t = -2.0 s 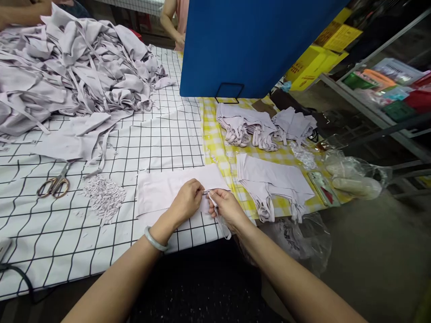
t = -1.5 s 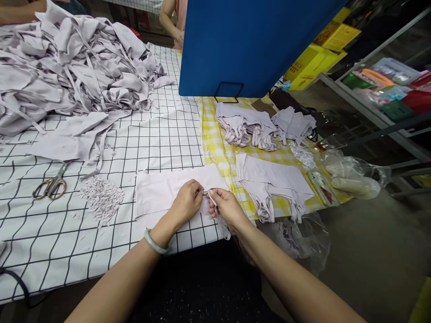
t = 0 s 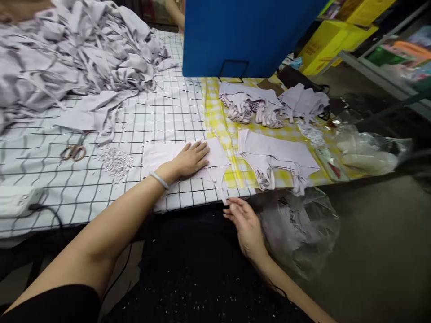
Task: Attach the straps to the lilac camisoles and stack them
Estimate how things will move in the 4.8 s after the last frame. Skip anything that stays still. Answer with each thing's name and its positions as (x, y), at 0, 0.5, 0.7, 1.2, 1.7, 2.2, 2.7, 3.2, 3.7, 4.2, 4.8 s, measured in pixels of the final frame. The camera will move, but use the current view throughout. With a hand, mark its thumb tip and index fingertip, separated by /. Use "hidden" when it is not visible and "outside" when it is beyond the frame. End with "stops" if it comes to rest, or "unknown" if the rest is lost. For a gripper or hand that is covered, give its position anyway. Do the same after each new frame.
lilac camisole: (181, 156) (186, 167) (182, 168) (170, 167) (180, 164) (184, 163) (186, 161) (186, 160) (186, 159) (185, 162) (182, 163)
left hand: (204, 159)/(207, 149) (152, 199)/(167, 195) (159, 210)/(171, 201) (162, 208)/(172, 200) (158, 187)/(161, 186) (166, 180)/(169, 178) (167, 169)/(170, 172) (168, 168)/(169, 172) (167, 168)/(168, 172) (164, 173)/(172, 171) (142, 151)/(144, 146)
right hand: (233, 207)/(232, 203) (162, 212)/(149, 210) (157, 223)/(144, 225) (165, 136)/(168, 141) (155, 189)/(162, 202) (171, 181)/(173, 189) (173, 171)/(171, 176) (173, 170)/(169, 173) (172, 169)/(170, 173) (173, 178)/(168, 190) (220, 163)/(219, 161)

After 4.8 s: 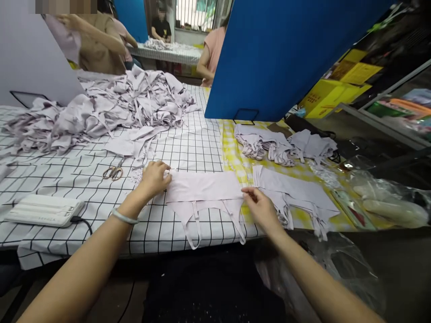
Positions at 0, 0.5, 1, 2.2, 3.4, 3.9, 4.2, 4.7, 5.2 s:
lilac camisole: (205, 191) (208, 188) (376, 234) (310, 185) hidden (301, 192) stops
lilac camisole: (131, 142) (131, 142) (131, 142) hidden (128, 145) (189, 125) (252, 168) (209, 191) (209, 192)
left hand: (172, 177)/(173, 173) (173, 178)/(176, 177) (264, 198)/(251, 196) (278, 175)/(277, 168) (186, 168)/(170, 153) (157, 159)/(131, 145) (221, 195)/(216, 189) (178, 189)/(179, 185) (173, 205)/(178, 200)
right hand: (240, 195)/(239, 193) (233, 175)/(233, 174) outside (320, 183)/(320, 176) (145, 131)/(141, 131) (205, 101)/(196, 109) (263, 118)/(246, 131) (244, 182)/(244, 178) (202, 224)/(199, 230)

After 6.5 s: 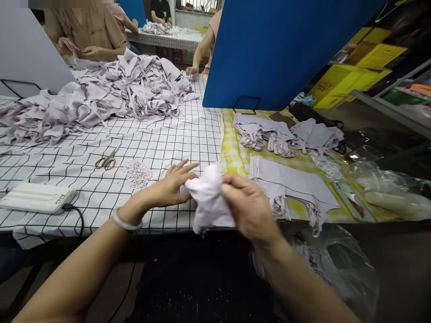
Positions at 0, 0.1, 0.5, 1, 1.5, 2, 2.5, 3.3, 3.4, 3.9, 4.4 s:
lilac camisole: (210, 197) (241, 205) (202, 188) (211, 186) (208, 183) (211, 184) (214, 182) (211, 181) (210, 179) (201, 176) (201, 175)
left hand: (187, 200)/(197, 185) (188, 205)/(196, 198) (179, 181)/(178, 172) (186, 181)/(184, 167) (231, 206)/(241, 202) (254, 217)/(257, 216) (281, 210)/(279, 214) (241, 203)/(242, 207) (233, 198)/(235, 198) (221, 184)/(223, 188) (221, 183)/(223, 186)
right hand: (219, 187)/(216, 191) (273, 183)/(265, 182) (239, 173)/(242, 171) (238, 176)/(235, 169) (238, 231)/(231, 232) (314, 224)/(304, 225) (295, 195)/(281, 204) (245, 209)/(245, 220) (244, 203)/(243, 212) (229, 186)/(227, 192) (227, 181)/(226, 188)

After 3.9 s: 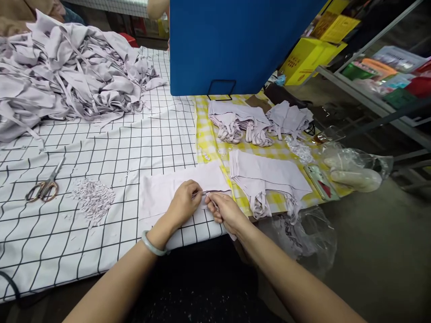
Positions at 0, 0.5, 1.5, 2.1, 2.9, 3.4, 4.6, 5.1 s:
lilac camisole: (176, 188) (176, 186) (175, 186) (175, 186) (187, 191) (184, 205) (181, 209) (184, 200)
left hand: (200, 193)/(203, 197) (200, 191)/(202, 195) (200, 190)/(203, 194) (199, 190)/(202, 194) (197, 189)/(201, 173) (161, 247)/(176, 239) (186, 245)/(192, 244) (170, 219)/(175, 218)
right hand: (208, 195)/(207, 201) (205, 189)/(206, 197) (204, 190)/(206, 197) (204, 191)/(205, 198) (241, 243)/(240, 233) (178, 278)/(180, 281) (191, 237)/(190, 243) (177, 230)/(179, 242)

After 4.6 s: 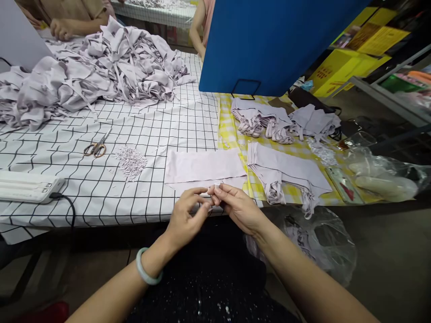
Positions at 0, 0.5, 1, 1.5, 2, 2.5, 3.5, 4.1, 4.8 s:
lilac camisole: (205, 170) (209, 170) (210, 173) (211, 174) (203, 177) (202, 176) (196, 194) (215, 203) (188, 187)
left hand: (206, 200)/(210, 201) (191, 184)/(195, 184) (186, 173)/(189, 177) (186, 172)/(188, 177) (176, 165)/(181, 162) (171, 160)/(174, 156) (159, 199)/(165, 197) (153, 178)/(156, 177) (180, 164)/(174, 169)
right hand: (213, 189)/(210, 197) (198, 189)/(198, 200) (192, 176)/(190, 180) (190, 174)/(188, 179) (219, 178)/(217, 181) (233, 156)/(237, 156) (251, 201)/(241, 199) (276, 170)/(270, 166) (200, 161)/(197, 156)

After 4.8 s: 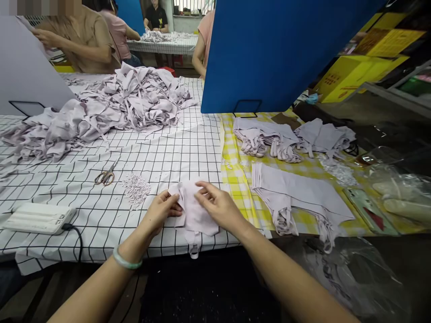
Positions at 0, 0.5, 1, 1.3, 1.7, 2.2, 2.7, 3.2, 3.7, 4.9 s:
lilac camisole: (194, 208) (206, 191) (324, 126) (324, 136) stops
lilac camisole: hidden hidden hidden hidden (161, 107) (177, 167) (194, 207) (203, 216) (210, 223) (217, 228)
left hand: (183, 193)/(178, 198) (221, 178)/(221, 180) (295, 176)/(293, 177) (243, 159)/(243, 160) (186, 151)/(189, 149) (160, 152)/(153, 147) (180, 215)/(186, 209) (174, 195)/(176, 190) (195, 202)/(204, 190) (169, 197)/(215, 200)
right hand: (202, 191)/(200, 184) (215, 189)/(222, 173) (373, 105)/(380, 97) (246, 128)/(245, 122) (156, 124)/(151, 115) (202, 183)/(201, 184) (218, 237)/(214, 233) (235, 198)/(238, 194) (235, 210)/(235, 211) (252, 212)/(252, 209)

